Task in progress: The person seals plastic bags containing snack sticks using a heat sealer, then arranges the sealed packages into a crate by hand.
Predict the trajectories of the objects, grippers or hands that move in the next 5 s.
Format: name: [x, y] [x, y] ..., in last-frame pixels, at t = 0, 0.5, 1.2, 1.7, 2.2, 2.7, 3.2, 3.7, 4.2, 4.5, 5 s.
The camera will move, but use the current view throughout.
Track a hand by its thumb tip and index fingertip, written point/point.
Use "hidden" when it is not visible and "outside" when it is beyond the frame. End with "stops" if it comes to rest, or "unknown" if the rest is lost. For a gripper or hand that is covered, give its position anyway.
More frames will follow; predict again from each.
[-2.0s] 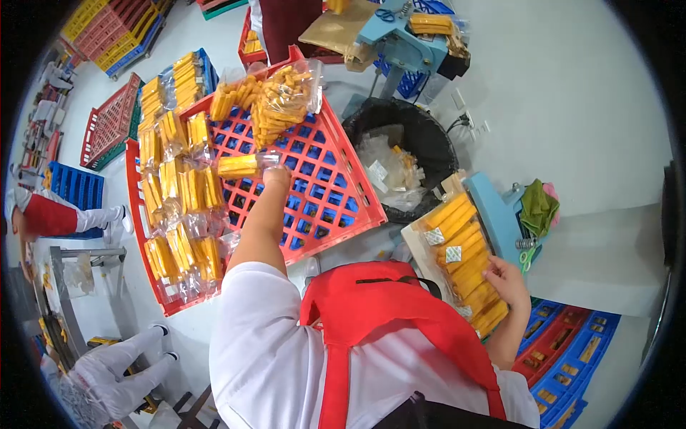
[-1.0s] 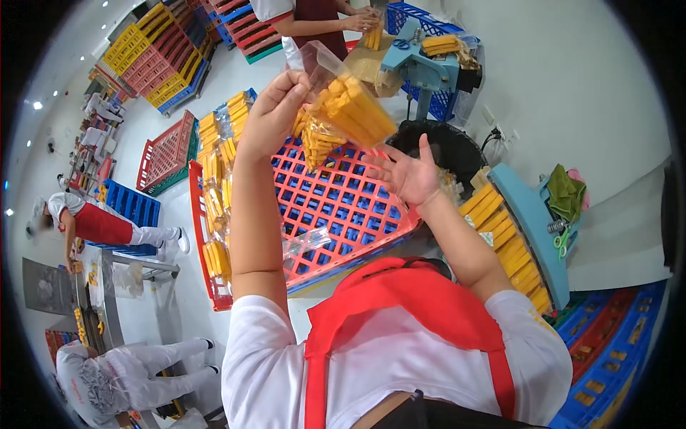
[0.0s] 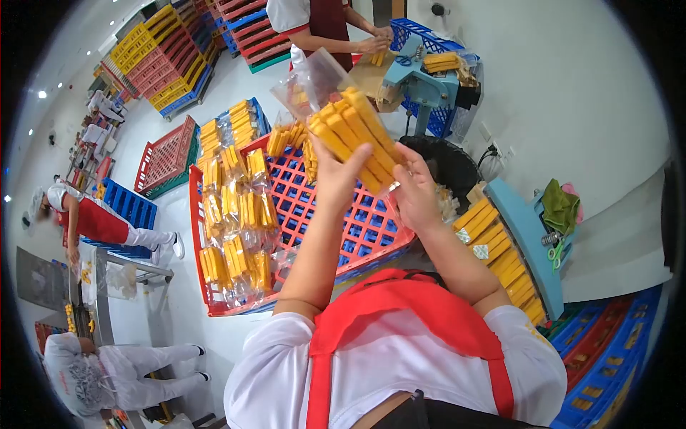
clear bag of yellow snack sticks: [354, 137] [369, 141] [380, 156] [374, 174] [366, 177] [348, 232] [372, 217] [373, 223] [379, 225] stops
clear bag of yellow snack sticks: [237, 257] [237, 257] [237, 257] [237, 257] [237, 257] [237, 257] [237, 257] [235, 249] [349, 189] [372, 161] [382, 179]
left hand: [368, 148]/[330, 117] [366, 149]/[345, 122] [386, 190]/[350, 123] [364, 165]/[384, 163] [360, 175]/[378, 170] [335, 214]/[359, 213] [245, 285]/[247, 292] [233, 258]/[235, 261] [282, 158]/[289, 150] [396, 195]/[341, 128] [400, 222]/[355, 134]
right hand: [398, 165]/[399, 143] [386, 175]/[389, 142] [417, 164]/[391, 152] [367, 140]/[360, 152] [357, 146]/[351, 164] [383, 180]/[387, 188] [380, 231]/[387, 232] [405, 254]/[414, 253] [377, 178]/[341, 187] [415, 162]/[379, 157] [414, 167]/[373, 163]

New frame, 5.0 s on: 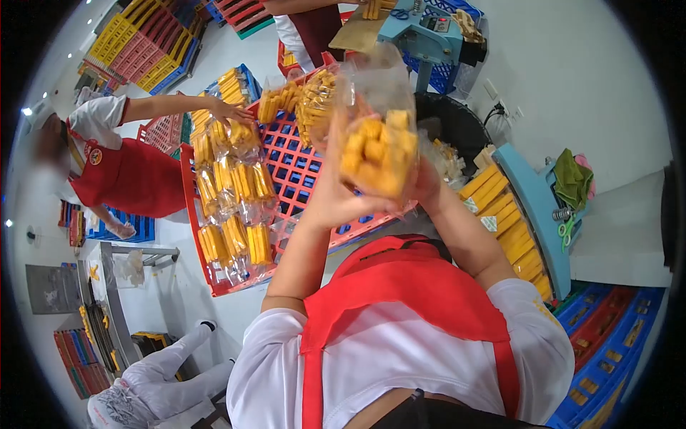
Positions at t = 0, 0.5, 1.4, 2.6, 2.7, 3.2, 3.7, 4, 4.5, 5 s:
clear bag of yellow snack sticks: [377, 150] [368, 133] [371, 159] [348, 163] [343, 165] [371, 164] [400, 162] [412, 176] [410, 184] [384, 168]
left hand: [398, 206]/[339, 102] [366, 145]/[344, 105] [285, 161]/[319, 141] [295, 157]/[308, 137] [295, 157]/[312, 146] [340, 173]/[320, 139] [405, 194]/[357, 135] [408, 167]/[410, 136] [398, 145]/[426, 148] [310, 153]/[365, 149]
right hand: [414, 136]/[366, 131] [411, 136]/[386, 115] [437, 118]/[437, 130] [402, 193]/[394, 141] [400, 201]/[391, 149] [414, 151]/[405, 148] [490, 110]/[506, 80] [435, 186]/[438, 137] [434, 134]/[443, 115] [440, 133]/[441, 134]

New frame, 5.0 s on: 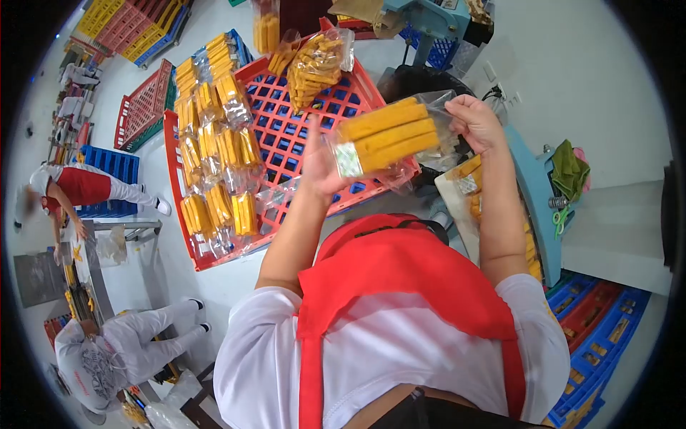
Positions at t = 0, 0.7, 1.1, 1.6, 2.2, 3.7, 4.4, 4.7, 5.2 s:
clear bag of yellow snack sticks: [388, 136] [353, 147] [343, 188] [350, 183] stops
clear bag of yellow snack sticks: [244, 213] [244, 213] [244, 213] [244, 213] [243, 209] [332, 97] [336, 89] [357, 115] [354, 121]
left hand: [310, 114]/[372, 113] [305, 127]/[340, 127] [298, 182]/[312, 184] [252, 236]/[233, 235] [238, 224]/[235, 225] [310, 101]/[314, 66] [335, 105]/[329, 71] [318, 89]/[356, 77] [326, 101]/[365, 96]
right hand: [450, 105]/[450, 107] [409, 151]/[391, 121] [374, 162]/[369, 170] [384, 188]/[382, 193] [398, 168]/[402, 173] [396, 107]/[365, 90] [380, 118]/[370, 84] [360, 99]/[347, 71] [347, 86]/[335, 95]

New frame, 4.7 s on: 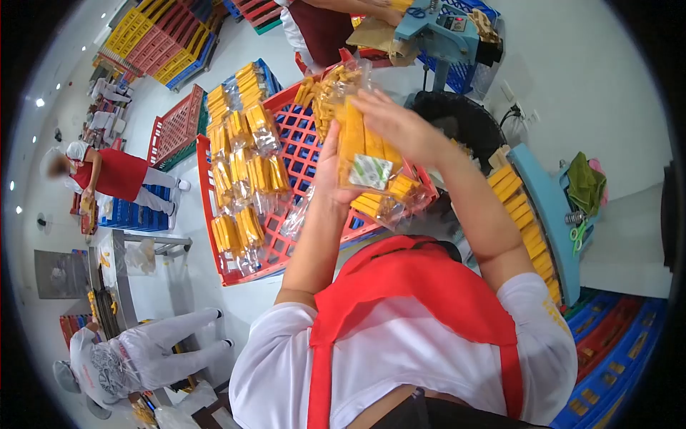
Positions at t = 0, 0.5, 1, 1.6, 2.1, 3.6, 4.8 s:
clear bag of yellow snack sticks: [367, 145] [366, 149] [383, 151] [363, 198] [386, 156] [368, 146] hidden
clear bag of yellow snack sticks: hidden hidden hidden hidden [269, 145] [333, 167] [358, 114]
left hand: [330, 123]/[362, 110] [340, 133]/[375, 126] [346, 129]/[383, 122] [335, 174]/[367, 169] [289, 230]/[294, 230] [264, 123]/[266, 119] [356, 150]/[287, 96]
right hand: [364, 131]/[355, 105] [357, 118]/[348, 126] [374, 119]/[356, 116] [397, 143]/[403, 149] [399, 153]/[398, 157] [353, 149]/[328, 168] [358, 159]/[353, 104]

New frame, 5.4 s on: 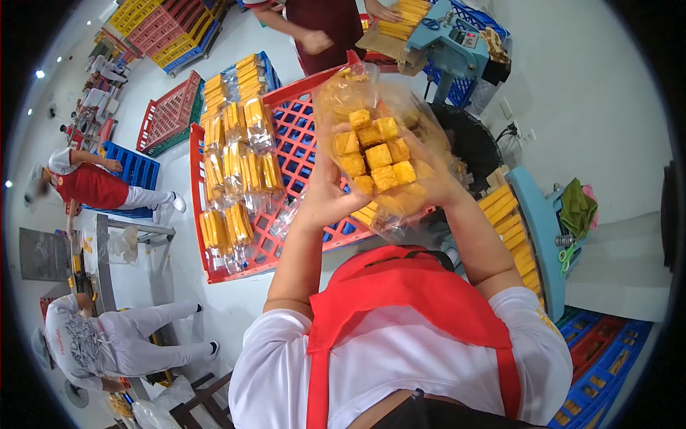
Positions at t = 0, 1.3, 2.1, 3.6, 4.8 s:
clear bag of yellow snack sticks: [377, 156] [372, 162] [390, 177] [360, 179] hidden
clear bag of yellow snack sticks: [238, 226] [238, 226] [238, 226] [238, 226] [327, 182]
left hand: [380, 193]/[334, 117] [377, 162]/[356, 124] [358, 157]/[391, 149] [277, 228]/[280, 227] [260, 146]/[259, 139]
right hand: [381, 192]/[380, 124] [388, 145]/[385, 110] [351, 152]/[351, 164] [376, 187]/[375, 189] [367, 181]/[329, 179]

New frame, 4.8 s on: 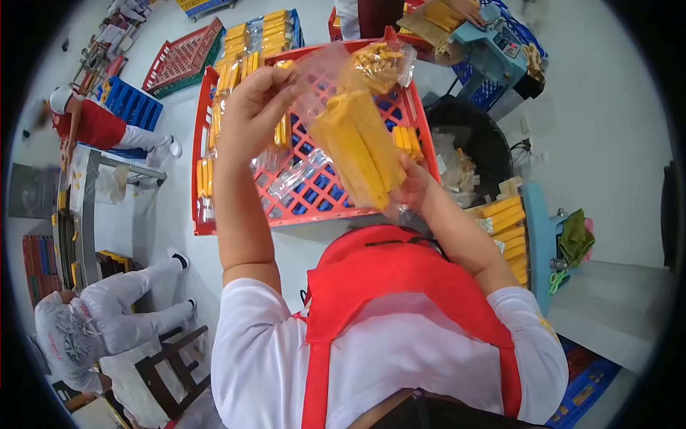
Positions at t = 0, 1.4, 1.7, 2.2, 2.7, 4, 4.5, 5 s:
clear bag of yellow snack sticks: [357, 148] [367, 104] [372, 103] [403, 179] [392, 141] [371, 153] [383, 159] [387, 145]
left hand: [298, 92]/[299, 84] [350, 114]/[349, 84] [350, 116]/[352, 86] [380, 140]/[406, 147] [317, 117]/[371, 116] [325, 113]/[343, 109] [319, 135]/[346, 116] [318, 125]/[342, 113]
right hand: [403, 157]/[359, 146] [405, 129]/[396, 107] [404, 138]/[412, 106] [483, 104]/[480, 87] [464, 134]/[453, 132] [432, 174]/[416, 137] [443, 161]/[427, 141] [456, 166]/[442, 132]

